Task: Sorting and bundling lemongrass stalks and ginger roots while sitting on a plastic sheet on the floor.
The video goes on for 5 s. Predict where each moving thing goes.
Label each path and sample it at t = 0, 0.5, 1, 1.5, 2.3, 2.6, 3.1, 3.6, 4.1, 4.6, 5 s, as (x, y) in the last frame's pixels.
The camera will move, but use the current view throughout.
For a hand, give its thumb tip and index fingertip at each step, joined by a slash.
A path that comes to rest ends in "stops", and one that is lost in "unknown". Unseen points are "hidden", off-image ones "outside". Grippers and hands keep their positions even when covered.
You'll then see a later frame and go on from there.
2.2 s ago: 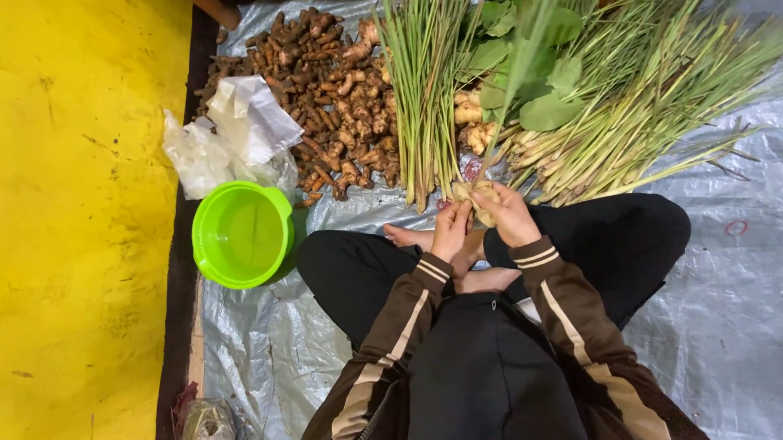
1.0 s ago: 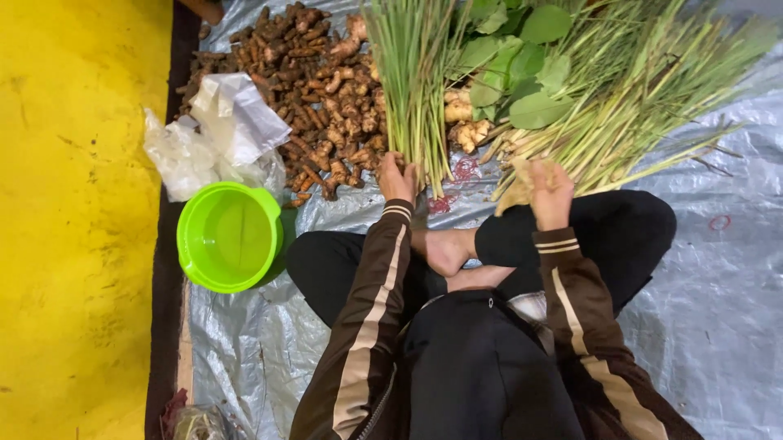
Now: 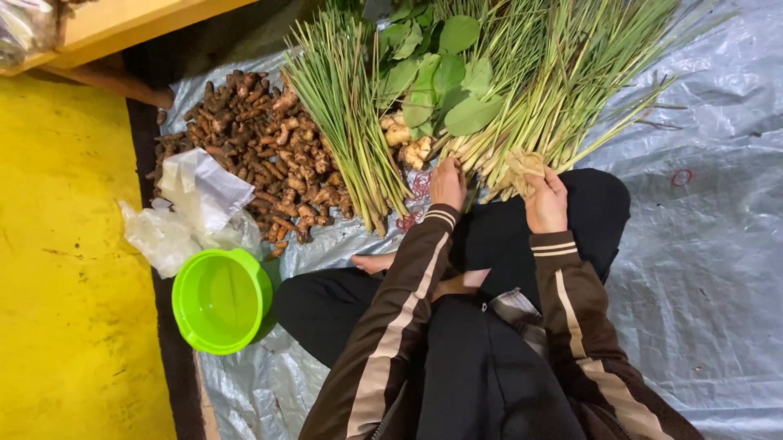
beige wiping cloth: (524, 169) (506, 175) (443, 195) (454, 135) (399, 229) (397, 238) (408, 226) (420, 218) (452, 205) (458, 201) (458, 201)
single lemongrass stalk: hidden (502, 120) (482, 142) (472, 129) (423, 120) (366, 142) (335, 162) (323, 166) (305, 163) (305, 163) (323, 159)
left hand: (464, 177)/(458, 168) (474, 166)/(471, 166) (449, 218)/(441, 215) (421, 233)/(420, 229) (387, 222)/(388, 218) (389, 216)/(389, 208) (388, 213)/(386, 206) (350, 205)/(353, 198) (335, 217)/(337, 208) (345, 216)/(338, 205) (360, 213)/(350, 203)
right hand: (527, 173)/(536, 157) (522, 171)/(517, 169) (451, 188)/(450, 182) (464, 125)/(464, 122) (398, 229)/(405, 214) (400, 242)/(401, 234) (422, 224)/(421, 219) (435, 218)/(430, 207) (453, 214)/(455, 192) (404, 216)/(401, 209) (380, 218)/(390, 208)

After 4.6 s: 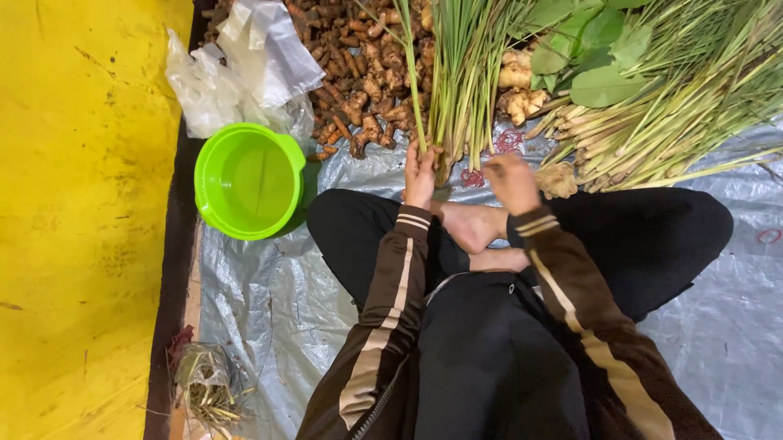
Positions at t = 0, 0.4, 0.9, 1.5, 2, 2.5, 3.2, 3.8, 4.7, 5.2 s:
bundle of lemongrass stalks: hidden hidden (449, 78) (451, 77) (452, 81) (456, 80) (381, 65) (367, 155) (418, 219) (422, 217)
left hand: (430, 149)/(426, 134) (437, 152)/(432, 137) (465, 143)/(445, 132) (460, 138)/(444, 136) (456, 146)/(445, 137) (480, 147)/(449, 140) (458, 141)/(453, 139) (493, 165)/(489, 153) (497, 201)/(476, 194) (501, 190)/(480, 187)
right hand: (482, 172)/(483, 165) (445, 165)/(459, 159) (461, 171)/(468, 137) (457, 161)/(459, 149) (491, 145)/(498, 134) (470, 169)/(472, 160) (501, 144)/(463, 141) (492, 144)/(504, 151) (508, 146)/(489, 147) (504, 148)/(492, 140)

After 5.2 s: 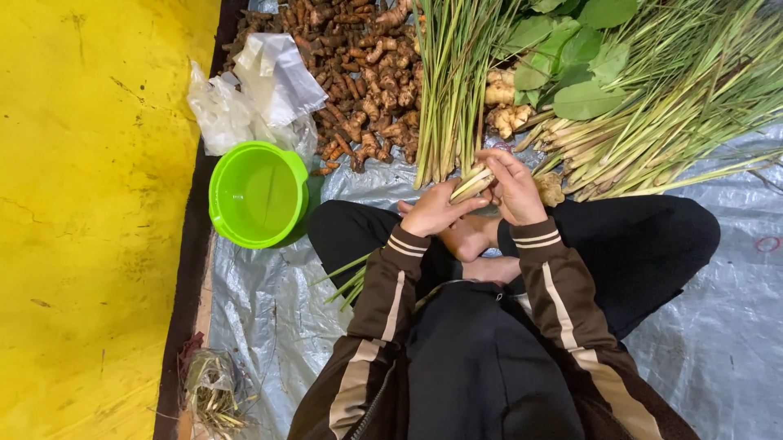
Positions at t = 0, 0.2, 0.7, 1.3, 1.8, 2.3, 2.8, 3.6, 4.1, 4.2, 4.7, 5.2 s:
bundle of lemongrass stalks: (414, 222) (412, 221) (403, 222) (418, 234) (425, 235) (429, 232) (437, 239) (430, 219) (396, 206) (392, 202) (408, 160) (447, 102)
red rubber band: hidden hidden (489, 161) (481, 173) (491, 191) (498, 169) (498, 169) (474, 201) hidden hidden hidden hidden
left hand: (487, 195)/(469, 193) (492, 193)/(469, 187) (431, 216)/(418, 208) (447, 192)/(443, 195) (452, 186)/(451, 194) (459, 181)/(459, 191) (485, 198)/(477, 211) (460, 176)/(460, 173) (483, 192)/(474, 160) (486, 187)/(476, 159) (515, 186)/(505, 157) (525, 146)/(520, 119)
right hand: (491, 156)/(480, 150) (494, 148)/(485, 140) (483, 169)/(482, 163) (489, 165)/(490, 161) (490, 192)/(497, 187) (505, 169)/(508, 162) (490, 185)/(496, 148) (506, 199)/(491, 194) (510, 152)/(511, 126) (504, 147)/(510, 119) (517, 154)/(523, 137) (575, 155)/(573, 145)

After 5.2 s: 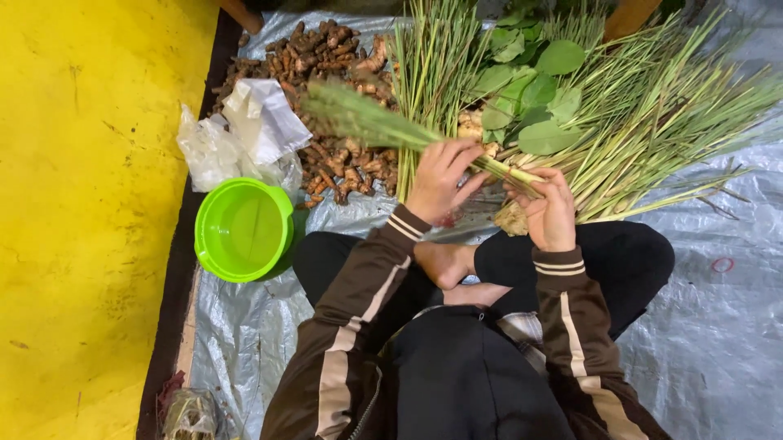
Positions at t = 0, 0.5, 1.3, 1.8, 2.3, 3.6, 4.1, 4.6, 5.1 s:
bundle of lemongrass stalks: (416, 136) (554, 36) outside outside outside hidden hidden hidden hidden
bundle of lemongrass stalks: hidden hidden hidden hidden hidden (436, 131) (458, 118) (439, 119) (338, 183)
left hand: (489, 173)/(482, 150) (573, 136)/(572, 121) outside outside (514, 90)/(517, 79) (427, 203)/(423, 192) (429, 189)/(421, 170) (458, 188)/(455, 156) (365, 166)/(375, 182)
right hand: (534, 181)/(532, 172) (576, 175)/(576, 149) outside outside outside (433, 180)/(441, 177) (445, 181)/(445, 185) (456, 199)/(453, 184) (479, 190)/(446, 181)

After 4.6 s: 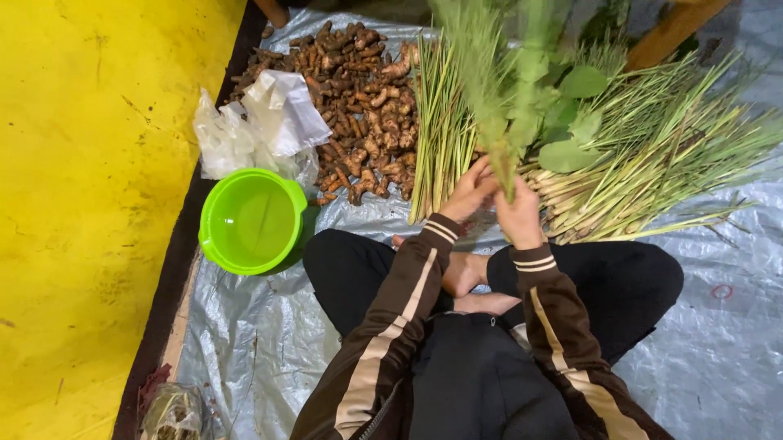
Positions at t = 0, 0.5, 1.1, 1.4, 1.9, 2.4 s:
bundle of lemongrass stalks: (492, 110) (390, 161) (370, 174) (406, 145) (407, 230) (423, 236)
left hand: (503, 180)/(500, 149) (419, 147)/(427, 164) (436, 163)/(458, 188) (499, 201)/(489, 207) (488, 210)/(481, 195) (498, 210)/(497, 194)
right hand: (499, 191)/(497, 176) (536, 179)/(498, 169) (491, 177)/(483, 185) (516, 161)/(514, 167) (501, 182)/(500, 167) (506, 170)/(514, 168)

